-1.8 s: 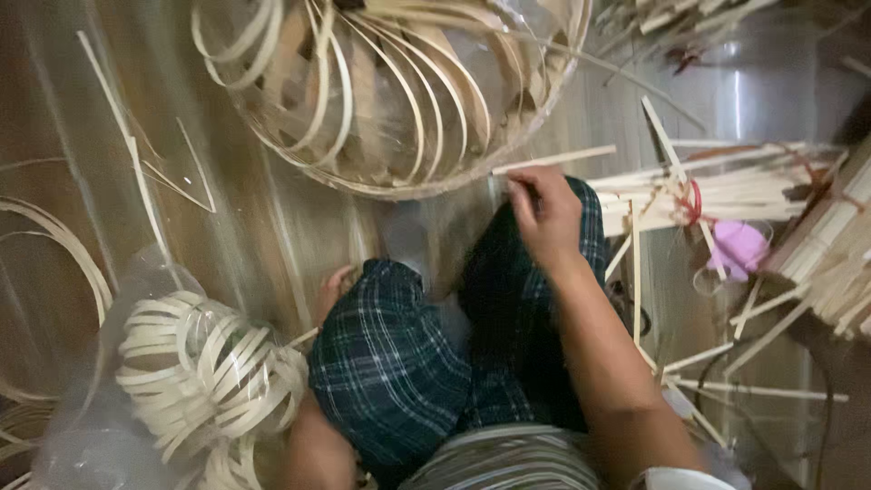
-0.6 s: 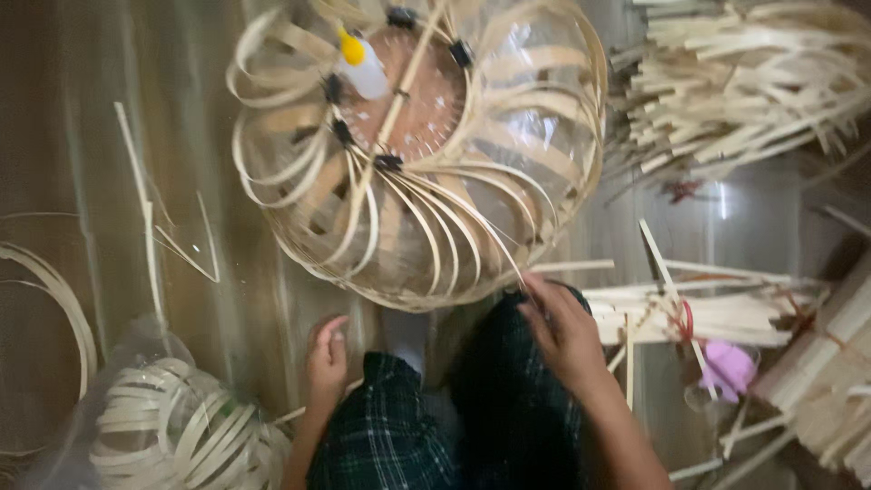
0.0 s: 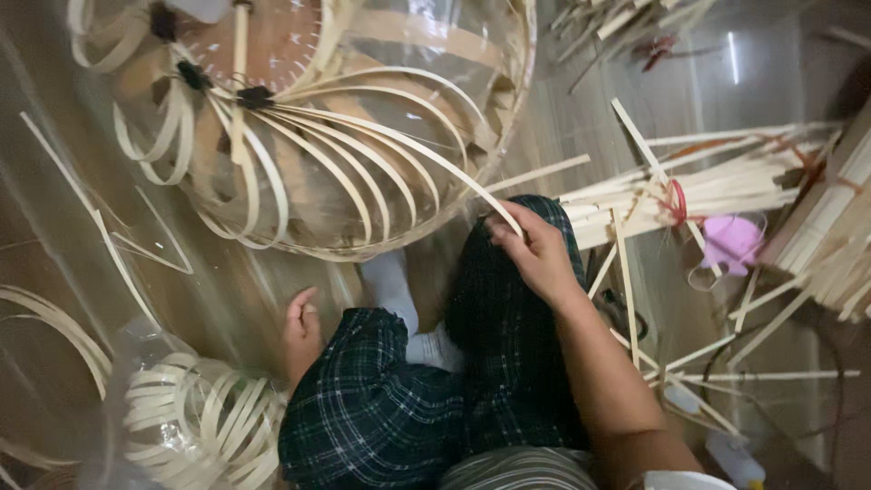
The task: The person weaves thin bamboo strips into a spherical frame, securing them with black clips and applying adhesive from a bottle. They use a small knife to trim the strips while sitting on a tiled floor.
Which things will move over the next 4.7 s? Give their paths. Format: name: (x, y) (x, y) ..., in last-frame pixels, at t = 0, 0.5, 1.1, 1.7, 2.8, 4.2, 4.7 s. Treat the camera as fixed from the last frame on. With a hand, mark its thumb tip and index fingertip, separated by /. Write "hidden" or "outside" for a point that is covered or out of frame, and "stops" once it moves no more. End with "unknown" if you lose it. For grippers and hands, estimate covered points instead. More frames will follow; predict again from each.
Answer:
round woven bamboo frame: (306, 75) (306, 75) (306, 75) (390, 136) (409, 115) (338, 115) (369, 107)
thin bamboo strip: (415, 146) (438, 148) hidden hidden hidden hidden (155, 285)
left hand: (310, 309)/(314, 293) (310, 308)/(313, 288) (302, 319)/(305, 302) (319, 337)/(317, 321) (328, 338)/(332, 322) (306, 256)/(286, 232) (323, 267)/(301, 232)
right hand: (498, 231)/(493, 206) (525, 242)/(521, 224) (558, 230)/(562, 206) (463, 227)/(439, 190) (389, 234)/(346, 210) (296, 216)/(284, 211) (311, 243)/(285, 237)

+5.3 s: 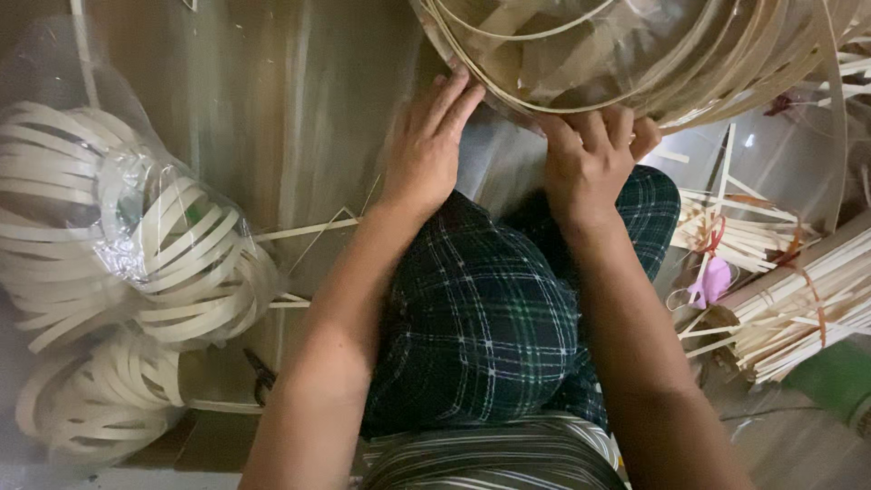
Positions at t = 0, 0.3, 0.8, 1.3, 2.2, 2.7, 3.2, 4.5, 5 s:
round woven bamboo frame: (626, 48) (634, 65) (606, 85) (561, 100) outside outside stops
black binder clip: hidden hidden hidden hidden hidden outside (795, 15) (812, 136) (699, 212)
thin bamboo strip: (833, 95) (833, 95) hidden hidden (837, 54) (805, 182) (805, 182) (805, 182) hidden
left hand: (454, 129)/(477, 83) (445, 139)/(497, 93) (451, 150)/(512, 116) (455, 145)/(513, 115) (498, 150)/(540, 130) (647, 119)/(683, 38) (649, 119)/(708, 24) (659, 110)/(714, 26) (656, 117)/(709, 31)
right hand: (555, 130)/(543, 111) (605, 134)/(613, 133) (603, 147)/(615, 137) (604, 139)/(614, 133) (774, 136)/(814, 115) outside (752, 26)/outside (790, 131)/(826, 123) (687, 208)/(698, 209)

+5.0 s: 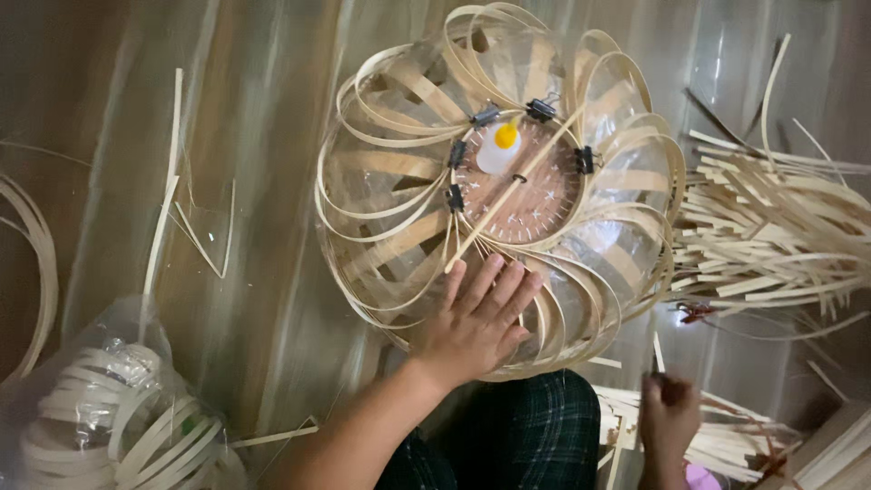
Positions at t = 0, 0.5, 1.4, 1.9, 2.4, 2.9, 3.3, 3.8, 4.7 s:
black binder clip: (661, 381) (635, 364) (554, 312) (556, 313) (596, 338) (557, 315) (568, 315) (572, 315) (599, 324)
thin bamboo strip: hidden hidden (514, 370) (523, 382) (543, 404) (535, 291) (533, 277) (543, 285) (552, 401)
right hand: (648, 378)/(661, 378) (614, 350)/(618, 351) (541, 287)/(540, 272) (542, 296)/(542, 281) (578, 310)/(582, 302) (534, 299)/(545, 280) (544, 294)/(557, 282) (549, 299)/(560, 291) (573, 306)/(579, 287)

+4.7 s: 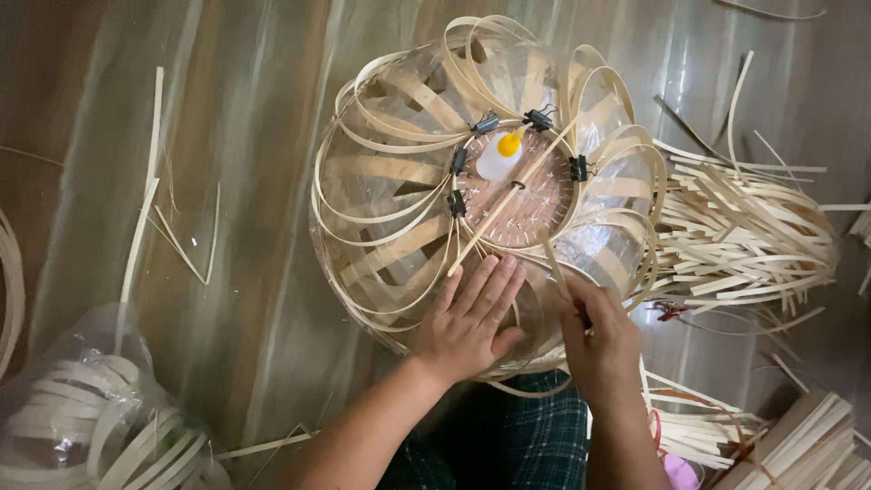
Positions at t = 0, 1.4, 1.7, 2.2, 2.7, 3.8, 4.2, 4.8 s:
black binder clip: (585, 318) (578, 318) (577, 319) (577, 321) (576, 323) (545, 310) (551, 312) (560, 314)
thin bamboo strip: (544, 393) (528, 382) (535, 385) (535, 360) (555, 300) (534, 327) (549, 292) (546, 287)
right hand: (561, 302)/(567, 283) (547, 293)/(552, 281) (559, 299)/(557, 284) (545, 294)/(543, 283) (544, 301)/(553, 289) (523, 288)/(530, 281) (551, 298)/(551, 282) (542, 295)/(548, 288)

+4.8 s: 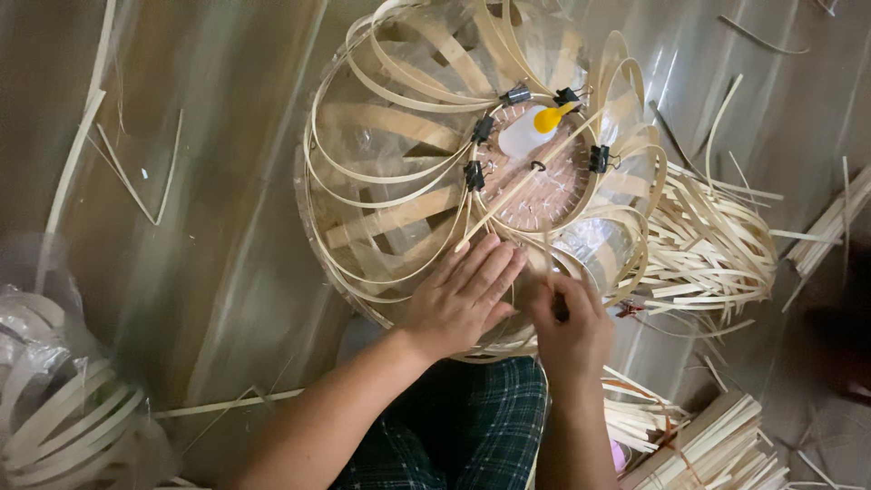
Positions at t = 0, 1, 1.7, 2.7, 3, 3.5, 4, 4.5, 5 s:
thin bamboo strip: (548, 279) (721, 371) hidden hidden hidden hidden hidden hidden hidden
thin bamboo strip: hidden hidden hidden hidden hidden hidden (580, 369) (582, 317) (575, 329)
left hand: (510, 307)/(519, 253) (510, 304)/(519, 258) (511, 309)/(517, 258) (514, 311)/(520, 255) (514, 309)/(521, 254) (512, 314)/(509, 256) (513, 316)/(512, 261) (526, 320)/(534, 269) (524, 319)/(523, 264)
right hand: (544, 286)/(551, 280) (735, 359)/(726, 360) (531, 269)/(532, 251) (534, 280)/(538, 262) (532, 279)/(542, 260) (636, 356)/(640, 350) (584, 362)/(581, 360) (583, 329)/(588, 318) (577, 335)/(582, 326)

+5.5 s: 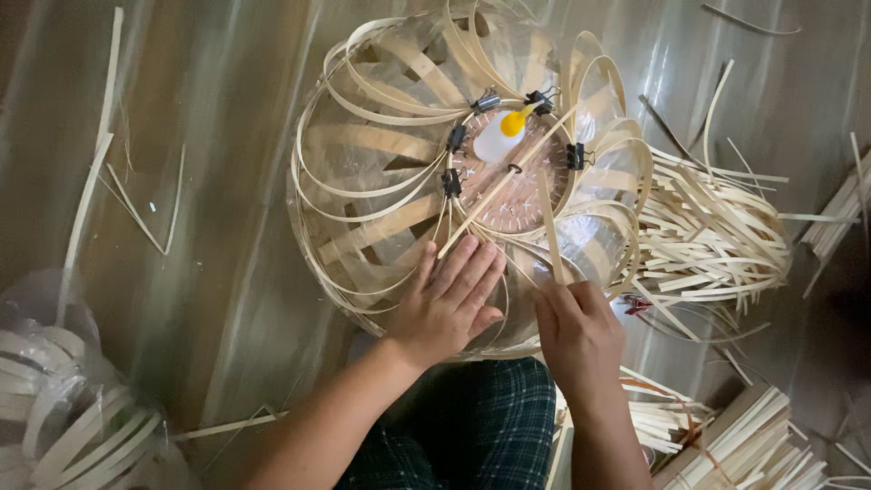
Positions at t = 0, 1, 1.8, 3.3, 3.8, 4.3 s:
black binder clip: hidden (576, 322) (549, 314) (557, 324) hidden hidden
thin bamboo strip: (559, 279) (561, 290) (531, 281) (538, 293) (579, 317) (550, 316)
right hand: (539, 294)/(545, 287) (543, 297)/(568, 274) (523, 290)/(533, 286) (529, 299)/(540, 295) (636, 294)/(640, 284) (555, 282)/(553, 268)

